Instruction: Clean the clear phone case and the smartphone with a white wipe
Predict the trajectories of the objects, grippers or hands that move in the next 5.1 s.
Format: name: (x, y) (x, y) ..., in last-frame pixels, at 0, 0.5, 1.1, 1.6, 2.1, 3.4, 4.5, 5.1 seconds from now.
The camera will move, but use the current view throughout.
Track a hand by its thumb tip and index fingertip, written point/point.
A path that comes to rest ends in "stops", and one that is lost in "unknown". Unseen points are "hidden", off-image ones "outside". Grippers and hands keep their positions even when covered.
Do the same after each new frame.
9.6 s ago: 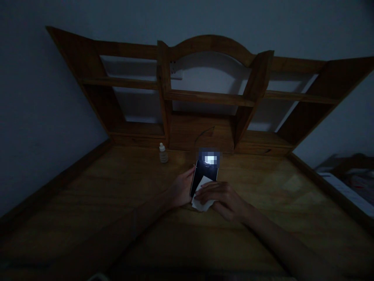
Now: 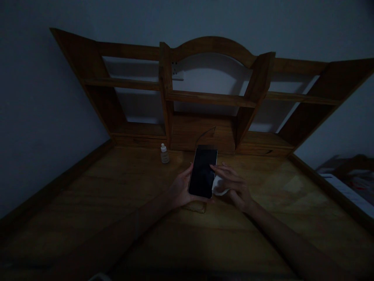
white smartphone: (203, 172) (204, 172) (204, 172) (199, 171) (203, 170) (208, 181) stops
white wipe: (220, 186) (237, 161) (234, 160) (219, 166) (215, 175) (213, 173) (211, 178) (209, 178)
left hand: (194, 163)/(210, 169) (195, 164)/(209, 169) (193, 163)/(211, 170) (192, 163)/(208, 172) (200, 174)/(203, 162) (208, 183)/(209, 174) (210, 187)/(209, 174) (208, 187)/(211, 172)
right hand: (227, 187)/(216, 192) (246, 162)/(233, 156) (239, 162)/(233, 163) (227, 172)/(219, 160) (221, 183)/(211, 171) (214, 182)/(207, 167) (209, 189)/(206, 167) (208, 190)/(204, 171)

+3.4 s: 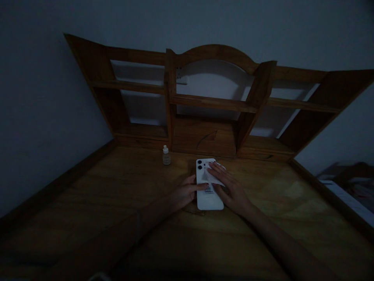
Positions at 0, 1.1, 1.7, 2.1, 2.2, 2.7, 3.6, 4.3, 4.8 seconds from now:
white smartphone: (209, 184) (208, 188) (208, 187) (208, 187) (209, 187) (210, 187) (211, 191) (212, 190) (208, 192)
white wipe: (214, 176) (212, 181) (211, 181) (211, 180) (210, 180) (212, 174) (217, 168) stops
left hand: (209, 186)/(210, 177) (211, 190)/(210, 177) (209, 190)/(212, 175) (208, 192)/(211, 176) (208, 193)/(211, 177) (209, 195)/(212, 176) (213, 202)/(214, 182) (212, 206)/(214, 181) (214, 201)/(213, 181)
right hand: (215, 185)/(209, 170) (210, 192)/(207, 170) (209, 192)/(205, 174) (211, 190)/(205, 177) (212, 189)/(205, 177) (217, 183)/(208, 173) (222, 177)/(217, 165) (225, 176)/(221, 162) (223, 177)/(220, 163)

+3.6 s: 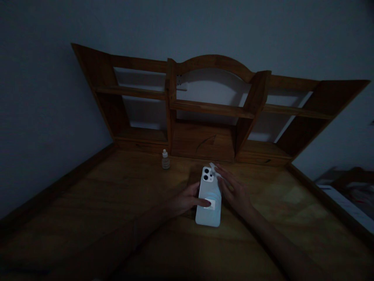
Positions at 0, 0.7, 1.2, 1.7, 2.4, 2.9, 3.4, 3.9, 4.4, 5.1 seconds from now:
left hand: (211, 206)/(213, 186) (211, 211)/(213, 185) (213, 206)/(211, 185) (213, 203)/(211, 186) (209, 201)/(212, 186) (209, 198)/(212, 188) (210, 199)/(213, 189) (209, 198)/(213, 188) stops
right hand: (220, 181)/(215, 169) (223, 180)/(219, 167) (222, 182)/(218, 168) (221, 182)/(218, 167) (218, 184)/(213, 172) (217, 185)/(211, 173) (216, 187)/(208, 175) stops

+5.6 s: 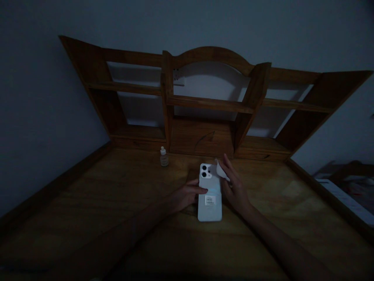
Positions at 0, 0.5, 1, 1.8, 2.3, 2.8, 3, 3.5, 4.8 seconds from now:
white smartphone: (210, 192) (210, 193) (210, 191) (210, 191) (210, 193) (210, 193) (210, 190) (206, 185) (193, 181)
white wipe: (221, 171) (215, 177) (215, 182) (215, 179) (216, 180) (217, 179) (217, 175) (220, 171) (216, 176)
left hand: (208, 192)/(211, 184) (208, 191)/(211, 183) (206, 188)/(211, 180) (207, 189)/(211, 181) (209, 192)/(212, 184) (208, 191)/(210, 183) (207, 190)/(210, 182) (205, 184)/(206, 174) (196, 182)/(190, 178)
right hand: (223, 179)/(218, 163) (219, 184)/(211, 169) (216, 190)/(210, 180) (220, 186)/(210, 168) (220, 189)/(210, 169) (219, 187)/(209, 170) (220, 185)/(210, 169) (225, 180)/(216, 164) (223, 183)/(210, 172)

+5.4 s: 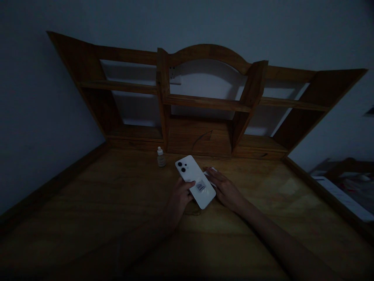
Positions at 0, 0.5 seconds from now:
white smartphone: (195, 181) (204, 189)
white wipe: (210, 176) (220, 169)
left hand: (196, 182)/(194, 175) (192, 172)/(204, 176)
right hand: (212, 185)/(203, 175) (222, 173)/(217, 159)

